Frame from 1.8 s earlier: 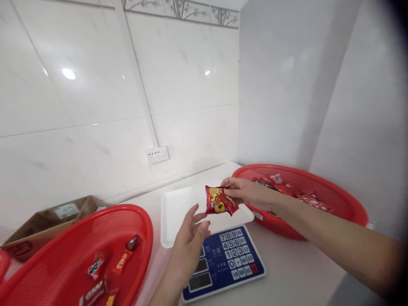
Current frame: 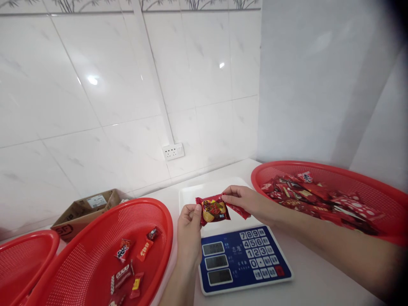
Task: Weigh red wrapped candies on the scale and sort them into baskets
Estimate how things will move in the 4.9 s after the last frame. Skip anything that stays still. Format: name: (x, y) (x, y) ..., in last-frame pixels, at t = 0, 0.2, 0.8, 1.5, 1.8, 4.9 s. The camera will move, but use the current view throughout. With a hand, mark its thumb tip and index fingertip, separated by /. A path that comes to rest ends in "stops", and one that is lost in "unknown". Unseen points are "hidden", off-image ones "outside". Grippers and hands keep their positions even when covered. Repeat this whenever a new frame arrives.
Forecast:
small red candy: (241, 212) (242, 210) (244, 208) (245, 205) (245, 207) (236, 215)
left hand: (201, 203)/(201, 209) (200, 203)/(200, 210) (201, 205)/(201, 212) (209, 210)/(202, 201) (208, 210)/(200, 201) (214, 207)/(204, 200)

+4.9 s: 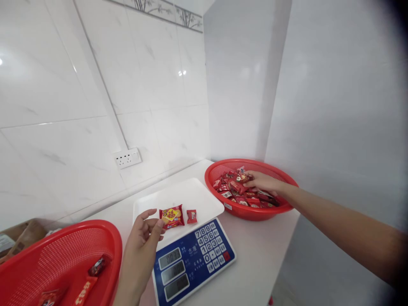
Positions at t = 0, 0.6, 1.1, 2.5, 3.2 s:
red patterned candy packet: hidden (192, 190) (182, 208) stops
dark red flowered candy packet: hidden (201, 177) (214, 178) (205, 204) (205, 204)
left hand: (164, 217)/(156, 211) (158, 217)/(153, 211) (137, 218)/(133, 212) (139, 216)/(135, 211) (141, 216)/(138, 210)

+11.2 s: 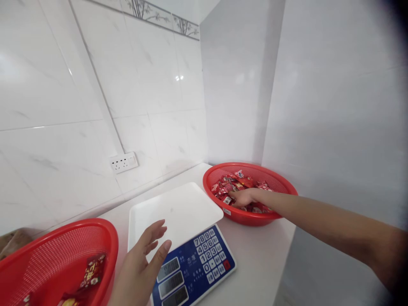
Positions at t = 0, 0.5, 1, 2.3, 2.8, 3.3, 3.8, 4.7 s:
red packet with cream cartoon: hidden hidden hidden (149, 224) (153, 220) (164, 212) (164, 216) (167, 223)
long red and white candy packet: hidden hidden hidden (130, 220) (130, 220) (124, 219) (125, 219) (143, 220)
dark brown candy packet: hidden hidden hidden hidden hidden (140, 228) (141, 228) (153, 233)
left hand: (166, 238)/(161, 223) (164, 234)/(160, 223) (165, 237)/(161, 223) (132, 224)/(137, 221) (132, 224)/(137, 219) (125, 226)/(131, 224) (126, 225)/(132, 223) (140, 224)/(147, 223)
right hand: (233, 209)/(226, 198) (233, 191)/(231, 189) (232, 174)/(231, 173) (162, 206)/(161, 202) (158, 212)/(162, 214) (169, 206)/(171, 208) (167, 209)/(171, 212) (167, 211)/(171, 213)

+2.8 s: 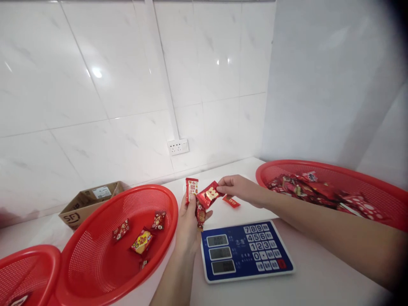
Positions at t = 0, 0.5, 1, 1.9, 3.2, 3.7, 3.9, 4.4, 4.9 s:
red packet with cream cartoon: (210, 195) (217, 192) (217, 195) (223, 200) (219, 196) (218, 196) (218, 198) (226, 202) (227, 197)
long red and white candy packet: (191, 190) (187, 188) (188, 188) (201, 192) (194, 190) (196, 190) (196, 191) (202, 192) (202, 192)
dark brown candy packet: hidden (199, 198) (199, 199) (209, 205) (203, 202) (205, 201) (205, 201) (208, 203) (212, 205)
left hand: (194, 193)/(196, 191) (187, 193)/(191, 193) (188, 192)/(192, 193) (200, 194)/(204, 196) (193, 194)/(196, 195) (194, 194)/(199, 195) (194, 195)/(199, 195) (197, 195)/(203, 195) (198, 195)/(205, 197)
right hand: (215, 189)/(217, 192) (222, 188)/(224, 190) (221, 190)/(223, 194) (224, 190)/(227, 193) (224, 195)/(222, 182) (221, 198)/(216, 191) (219, 196)/(217, 197) (218, 206)/(216, 202) (219, 206)/(217, 191)

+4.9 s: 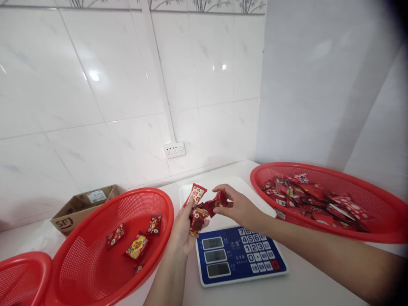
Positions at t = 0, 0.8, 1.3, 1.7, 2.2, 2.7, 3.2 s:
red packet with cream cartoon: (221, 200) (215, 207) (215, 207) (215, 207) (215, 207) hidden hidden
long red and white candy packet: (196, 195) (193, 194) (217, 204) (237, 205) (237, 205) hidden hidden
red and gold candy packet: (197, 221) (194, 221) (208, 228) (197, 223) (215, 228) (212, 216) (209, 207)
dark brown candy packet: (207, 207) (200, 209) (215, 219) (203, 209) (215, 212) (226, 208) (232, 205)
left hand: (193, 198)/(200, 199) (193, 197)/(195, 198) (211, 205)/(211, 204) (195, 199)/(198, 199) (210, 201)/(216, 205) (218, 211)/(204, 194) (208, 203)/(210, 201)
right hand: (214, 208)/(212, 193) (219, 200)/(214, 187) (217, 198)/(219, 202) (231, 195)/(226, 186) (221, 217)/(218, 219) (223, 202)/(229, 208) (228, 199)/(233, 205)

